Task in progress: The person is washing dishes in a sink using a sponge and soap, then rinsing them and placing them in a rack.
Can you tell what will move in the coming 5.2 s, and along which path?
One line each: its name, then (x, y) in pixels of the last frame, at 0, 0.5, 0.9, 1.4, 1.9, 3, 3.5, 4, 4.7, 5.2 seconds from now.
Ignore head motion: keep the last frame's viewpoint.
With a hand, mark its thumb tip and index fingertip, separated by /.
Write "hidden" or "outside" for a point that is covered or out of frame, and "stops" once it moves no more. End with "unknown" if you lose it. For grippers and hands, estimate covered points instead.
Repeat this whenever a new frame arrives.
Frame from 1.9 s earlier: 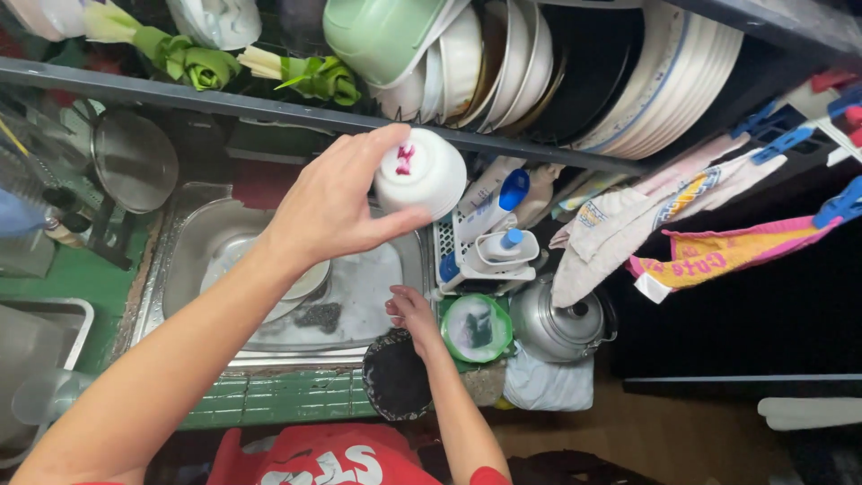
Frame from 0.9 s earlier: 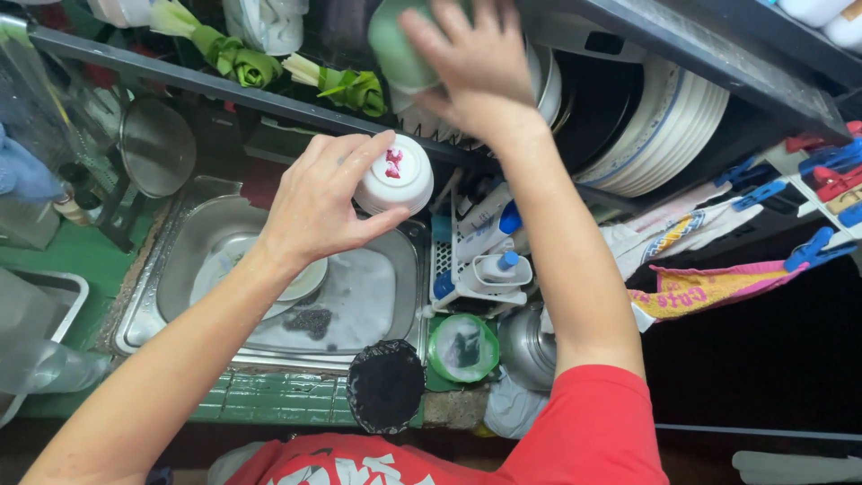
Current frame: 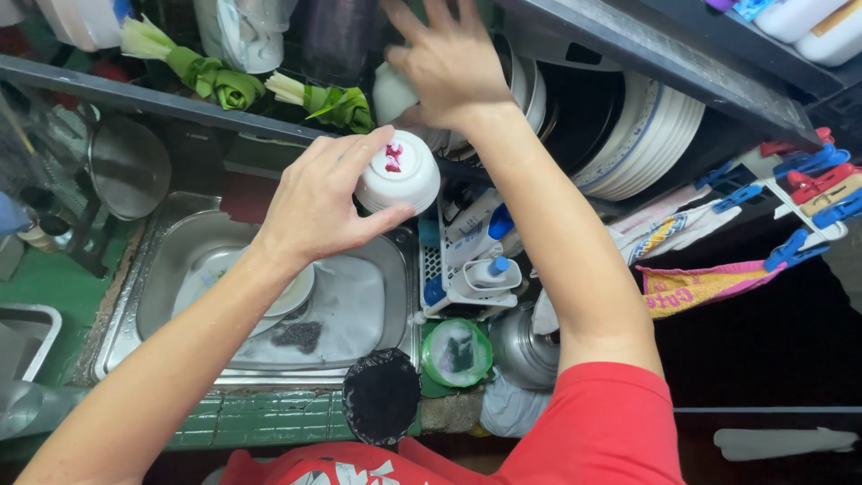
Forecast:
small white bowl with red mark: (397, 172) (413, 117) (411, 104) (407, 86) (405, 84) (413, 106) (426, 131) stops
large white serving bowl: (395, 92) (425, 41) (422, 39) (395, 45) hidden (404, 77) (448, 68) stops
white scalloped bowl with red lettering: hidden hidden hidden hidden hidden hidden (268, 276) (268, 276) (291, 247) (315, 235)
left hand: (409, 211)/(387, 131) (436, 147)/(394, 90) (426, 134)/(401, 86) (426, 107)/(402, 67) (409, 102)/(412, 57) (424, 147)/(422, 142) (239, 334)/(238, 321) (202, 416)/(207, 401) (269, 280)/(264, 270) (317, 234)/(316, 243)
right hand: (401, 111)/(400, 55) (469, 31)/(470, 37) (480, 52)/(486, 61) (479, 87)/(488, 91) (480, 139)/(493, 137) (473, 65)/(500, 56) (354, 300)/(351, 294) (276, 247)/(279, 246) (314, 240)/(314, 242) (335, 243)/(332, 240)

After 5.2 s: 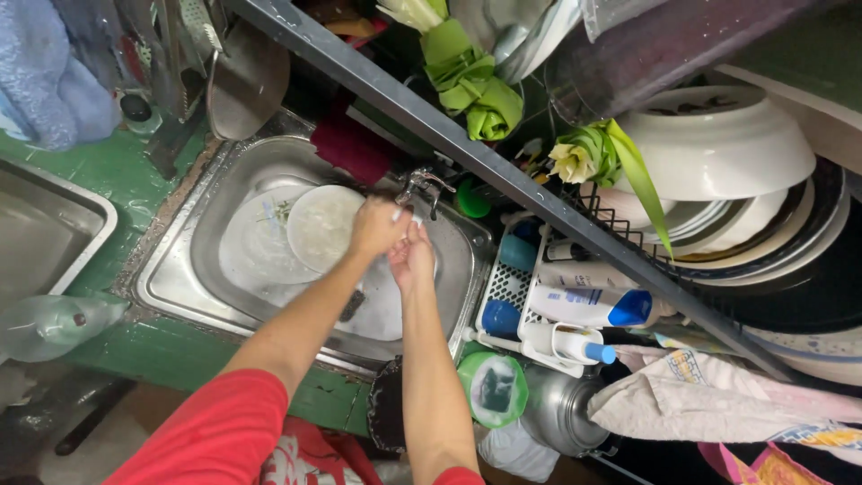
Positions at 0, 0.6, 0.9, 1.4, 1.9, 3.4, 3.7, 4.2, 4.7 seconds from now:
white scalloped bowl with red lettering: (403, 220) (383, 236) (377, 218) (387, 221) (391, 222) (388, 228) (390, 231) (390, 231) (388, 224)
left hand: (401, 212)/(393, 217) (402, 233)/(386, 226) (368, 261)/(382, 228) (376, 277)/(401, 236) (391, 263)/(408, 243) (379, 253)/(396, 230) (389, 256)/(391, 250) (378, 261)/(396, 240) (388, 219)/(386, 217)
right hand: (412, 227)/(410, 220) (409, 224)/(385, 227) (408, 218)/(385, 218) (416, 222)/(403, 217) (422, 218)/(416, 218) (422, 224)/(394, 217) (422, 225)/(394, 222) stops

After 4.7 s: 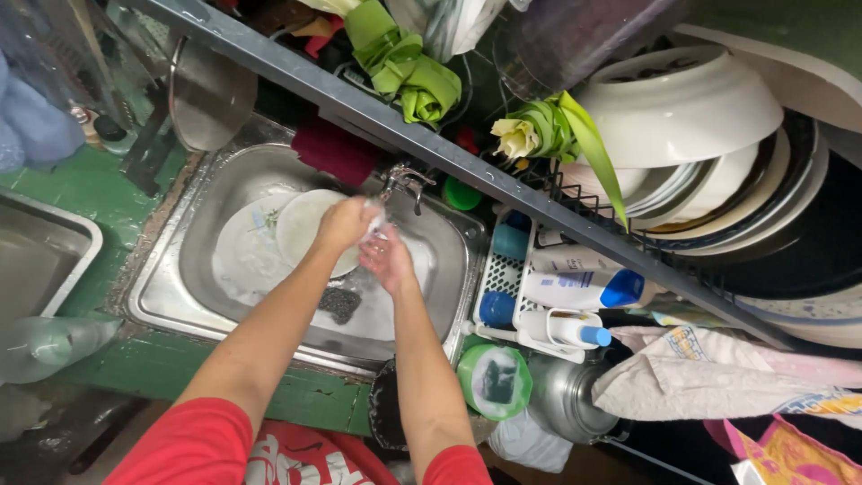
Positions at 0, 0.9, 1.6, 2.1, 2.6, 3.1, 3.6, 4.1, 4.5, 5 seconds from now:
white scalloped bowl with red lettering: (370, 221) (437, 306) (511, 288) (550, 167) (572, 123) (589, 98) (613, 116) (595, 125) (614, 120) (610, 127)
left hand: (372, 217)/(371, 215) (547, 383)/(574, 347) (597, 115)/(642, 86) unknown
right hand: (389, 225)/(380, 226) (461, 334)/(460, 332) (558, 376)/(558, 360) (602, 298)/(600, 294) (596, 220)/(594, 229) (581, 192)/(585, 169) (605, 279)/(592, 228) (717, 300)/(722, 264) (694, 229)/(758, 163) (688, 235)/(780, 150)

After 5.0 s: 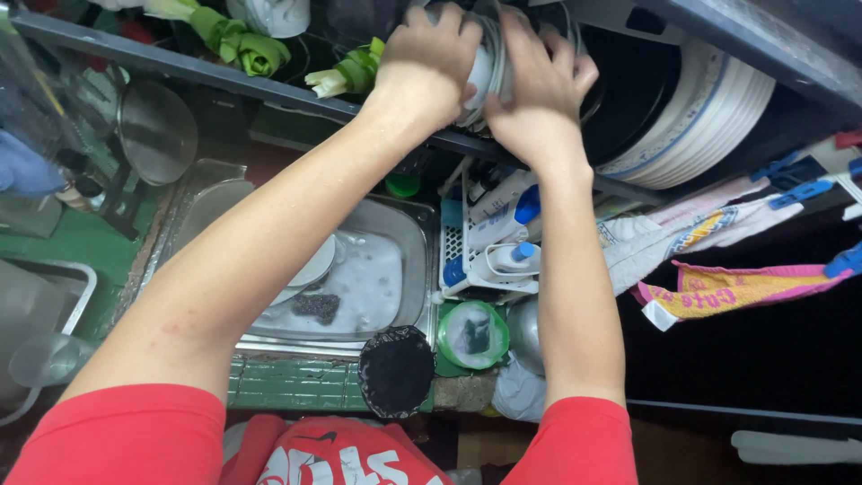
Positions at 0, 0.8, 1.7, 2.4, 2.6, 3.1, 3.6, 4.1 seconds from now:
white bowl with yellow flowers: (315, 261) (315, 261) (288, 251) (291, 234) (303, 233) (330, 230) (321, 235) (312, 240)
right hand: (490, 103)/(504, 14) (406, 229)/(398, 221) (299, 291)/(298, 285) (312, 207)/(317, 211) (333, 220)/(330, 227) (367, 230)/(357, 235) (342, 227)/(340, 226) (341, 231)/(342, 226)

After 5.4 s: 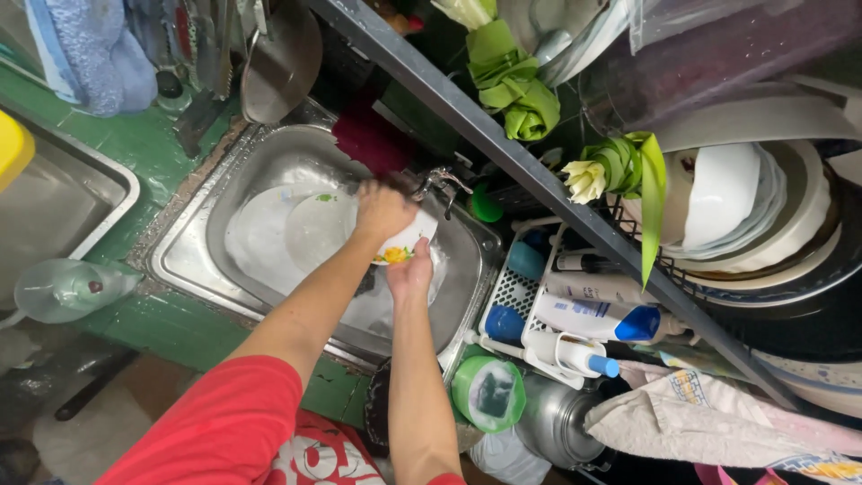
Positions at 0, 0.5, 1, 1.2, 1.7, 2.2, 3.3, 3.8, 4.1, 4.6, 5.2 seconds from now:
white bowl with yellow flowers: (401, 233) (402, 243) (389, 244) (399, 231) (393, 237) (382, 244) (405, 268) (399, 266) (399, 264) (401, 267) (387, 257)
left hand: (420, 210)/(406, 213) (407, 202)/(385, 203) (414, 210)/(406, 217) (419, 215)/(407, 209) (401, 198)/(381, 200) (415, 223)/(405, 229) (377, 246)/(400, 239) (391, 234)/(393, 236) (385, 240)/(389, 233) (388, 247)/(389, 239) (401, 216)/(376, 230)
right hand: (426, 233)/(418, 223) (434, 256)/(424, 246) (428, 242)/(416, 237) (435, 247)/(415, 232) (416, 250)/(402, 241) (411, 225)/(428, 235) (454, 249)/(434, 246) (450, 252)/(431, 246) (451, 253)/(434, 249) (451, 254)/(434, 255) (441, 247)/(423, 253)

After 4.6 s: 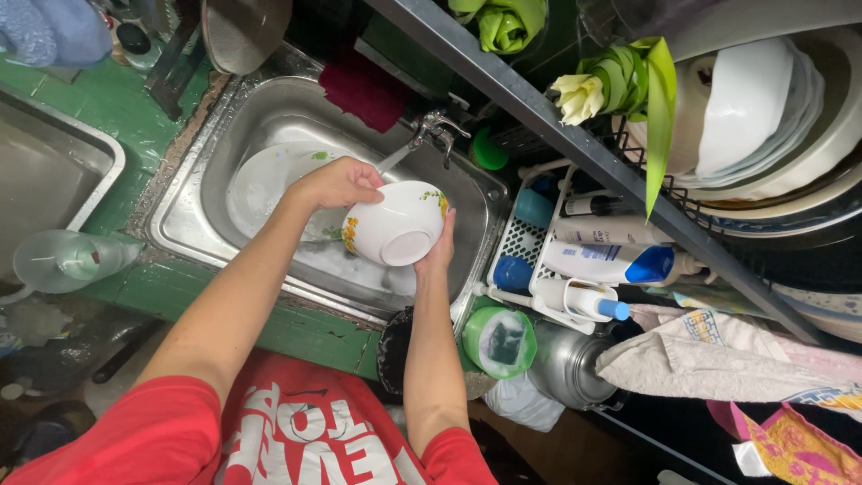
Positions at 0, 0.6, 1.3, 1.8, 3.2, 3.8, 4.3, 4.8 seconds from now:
white bowl with yellow flowers: (397, 222) (383, 213) (382, 197) (389, 192) (394, 195) (389, 187) (397, 206) (397, 196)
left hand: (382, 201)/(382, 194) (394, 168)/(369, 185) (393, 151)/(381, 152) (408, 166)/(395, 161) (385, 147)/(365, 140) (397, 242)/(409, 218) (380, 178)/(365, 156) (365, 187)/(350, 181)
right hand: (450, 205)/(433, 208) (438, 199)/(421, 206) (431, 193)/(417, 194) (425, 183)/(414, 182) (435, 217)/(409, 201) (425, 188)/(413, 185) (444, 200)/(430, 199) (405, 220)/(414, 219)

